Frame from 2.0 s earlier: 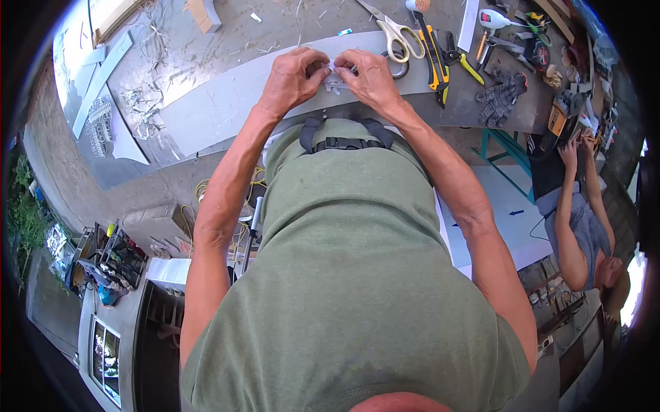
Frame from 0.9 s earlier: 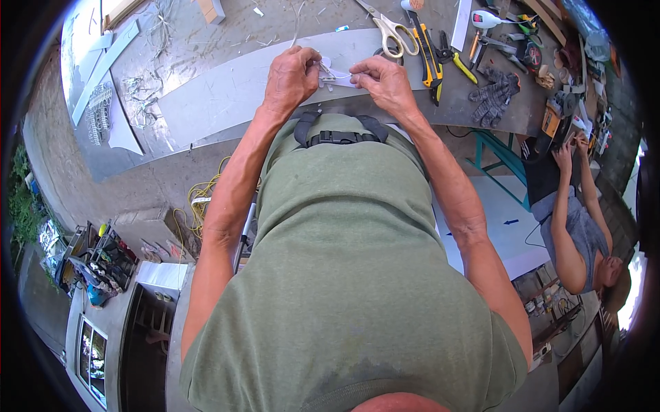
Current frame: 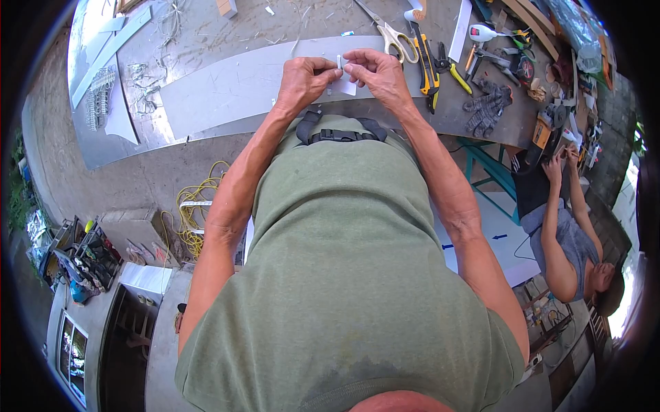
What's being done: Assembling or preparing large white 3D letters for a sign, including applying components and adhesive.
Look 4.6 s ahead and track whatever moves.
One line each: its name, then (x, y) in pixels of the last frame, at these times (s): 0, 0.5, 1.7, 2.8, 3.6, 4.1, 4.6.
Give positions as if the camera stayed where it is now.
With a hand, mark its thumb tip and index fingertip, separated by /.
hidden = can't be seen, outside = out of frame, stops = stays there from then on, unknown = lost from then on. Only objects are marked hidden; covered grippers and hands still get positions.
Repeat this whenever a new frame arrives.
small white letter r backing with LEDs and wire: (342, 82) (341, 89) (339, 78) (329, 76) stops
left hand: (339, 73)/(336, 67) (339, 76)/(337, 71) (335, 73)/(332, 70) (323, 81)/(335, 67) (328, 81)/(333, 73) stops
right hand: (346, 67)/(344, 59) (340, 69)/(342, 69) (351, 75)/(351, 67) (345, 81)/(345, 75) stops

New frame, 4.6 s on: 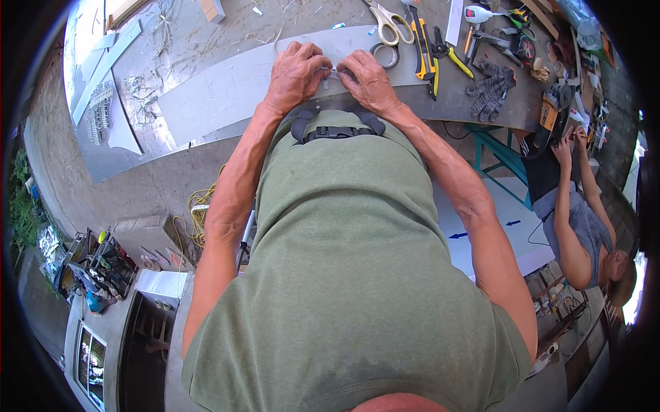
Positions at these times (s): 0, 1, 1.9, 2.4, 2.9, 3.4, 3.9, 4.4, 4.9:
left hand: (326, 71)/(328, 64) (320, 77)/(325, 64) (322, 74)/(326, 66) (321, 73)/(325, 67) (322, 74)/(325, 67) (323, 74)/(326, 68) (304, 69)/(310, 47) (305, 64)/(295, 46) (298, 56)/(290, 41)

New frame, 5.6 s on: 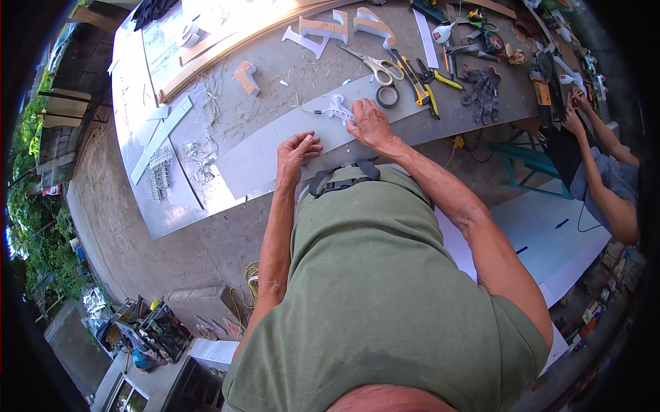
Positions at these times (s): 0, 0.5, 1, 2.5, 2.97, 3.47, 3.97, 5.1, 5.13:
small white letter r backing with LEDs and wire: (340, 110) (348, 103) (349, 100) (421, 49) (417, 44) stops
large 3D letter L shell with tan face: (323, 28) (323, 28) (323, 28) (323, 28) (323, 28) (315, 24) (363, 0) (365, 30) (363, 31)
left hand: (309, 137)/(312, 133) (306, 167)/(311, 163) (318, 151)/(323, 145) (274, 144)/(265, 130) (273, 142)/(266, 130) (272, 140)/(267, 131) (271, 136)/(268, 130) stops
right hand: (349, 122)/(355, 112) (364, 118)/(365, 115) (353, 111)/(361, 110) (418, 59)/(425, 57) (385, 48)/(390, 36) (329, 41)/(324, 27) (379, 13)/(369, 5) (377, 43)/(375, 30) (375, 44)/(372, 31)

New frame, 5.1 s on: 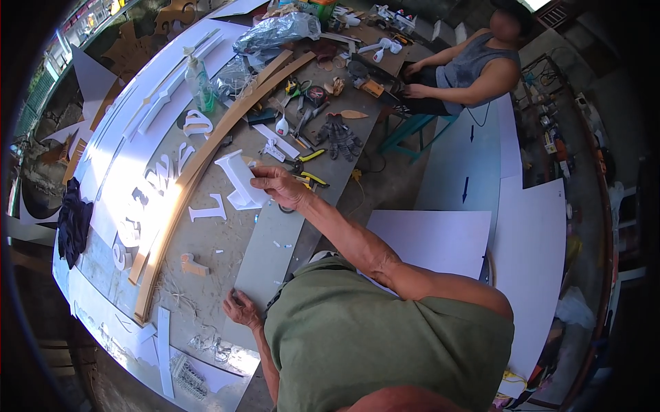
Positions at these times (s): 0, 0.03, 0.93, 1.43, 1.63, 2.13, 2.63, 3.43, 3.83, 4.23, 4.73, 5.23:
large 3D letter L shell with tan face: (240, 181) (240, 183) (234, 195) (239, 185) (243, 179) (241, 215) (207, 207) stops
white 3D letter e shell: (122, 255) (122, 255) (122, 255) (122, 255) (122, 255) (122, 255) (122, 255) (122, 255) (122, 255) (120, 256) (171, 290) (244, 277)
flat white letter e backing: (119, 255) (119, 255) (119, 255) (119, 255) (119, 255) (119, 255) (119, 255) (119, 255) (119, 255) (118, 254) (167, 288) (240, 273)
left hand: (238, 292)/(233, 290) (238, 293)/(233, 291) (238, 294)/(232, 292) (238, 292)/(232, 290) (237, 293)/(232, 291) (242, 290)/(235, 288) (242, 291)/(236, 289) (179, 292)/(166, 293) (138, 263)/(113, 270) (133, 251)/(112, 262) (186, 285)/(167, 290) (261, 276)/(231, 275)
right hand: (253, 182)/(244, 173) (252, 184)/(243, 174) (247, 196)/(235, 187) (253, 187)/(242, 179) (257, 180)/(245, 174) (248, 217)/(241, 203) (220, 212)/(216, 204) (242, 244)/(234, 239) (246, 246)/(237, 241) (249, 249)/(239, 243) (242, 246)/(233, 242) (258, 230)/(250, 224)

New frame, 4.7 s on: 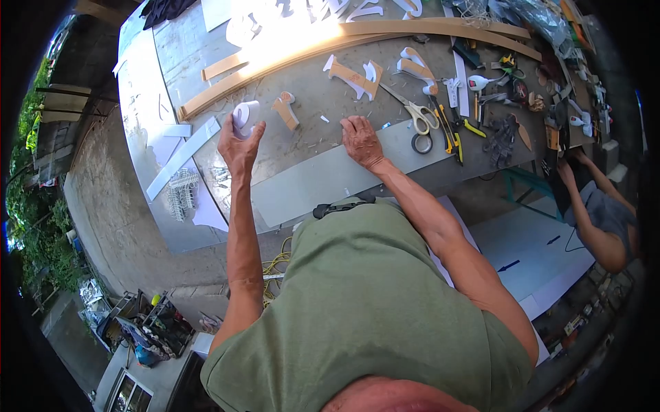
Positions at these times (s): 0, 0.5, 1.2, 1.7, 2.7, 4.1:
small white letter r backing with LEDs and wire: (452, 91) (452, 91) (450, 86) (418, 61) (286, 106) (179, 90)
small 3D letter r shell with tan face: (286, 109) (286, 109) (286, 109) (286, 109) (293, 109) (184, 93)
white 3D letter e shell: (245, 118) (327, 164) stops
flat white letter e backing: (242, 114) (328, 158) (327, 165) stops
left hand: (263, 122)/(238, 111) (338, 171)/(314, 148) (338, 187)/(300, 162) (312, 182)/(291, 165) (299, 117)/(285, 112) (190, 92)/(185, 103)
right hand: (346, 132)/(343, 121) (379, 137)/(377, 126) (444, 92)/(452, 92) (411, 81)/(421, 75) (303, 112)/(302, 109) (329, 118)/(316, 113)

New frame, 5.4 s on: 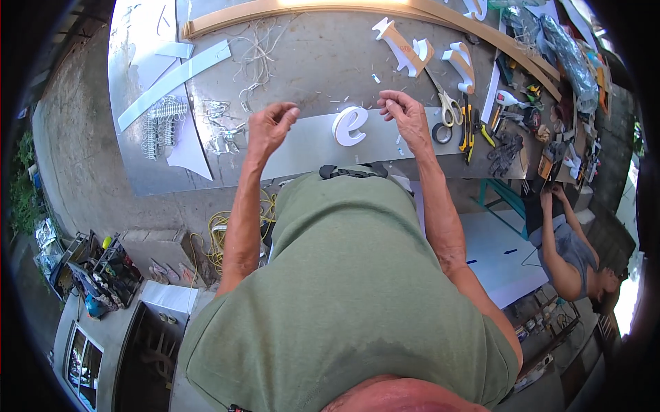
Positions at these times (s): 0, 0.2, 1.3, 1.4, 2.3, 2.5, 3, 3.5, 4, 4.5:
white 3D letter e shell: (349, 127) (349, 127) (359, 119) (360, 124) (346, 140) (345, 141) (344, 148) (347, 151) (356, 156) (359, 158)
flat white letter e backing: (351, 126) (351, 126) (384, 132) (381, 132) (361, 152) (361, 153) (355, 150) (357, 154) (365, 168) (373, 170)
left hand: (294, 108)/(291, 106) (333, 139)/(326, 120) (363, 135)/(351, 97) (365, 137)/(352, 101) (340, 124)/(358, 112) (341, 123)/(361, 111) (340, 122)/(362, 115) (339, 120)/(365, 117) (352, 164)/(375, 128) (370, 179)/(370, 122)
right hand: (388, 102)/(380, 95) (379, 127)/(375, 119) (389, 131)/(382, 128) (386, 131)/(379, 127) (348, 159)/(351, 137) (350, 155)/(352, 136) (345, 168)/(358, 121) (347, 167)/(361, 117) (349, 173)/(372, 122) (352, 180)/(386, 129)

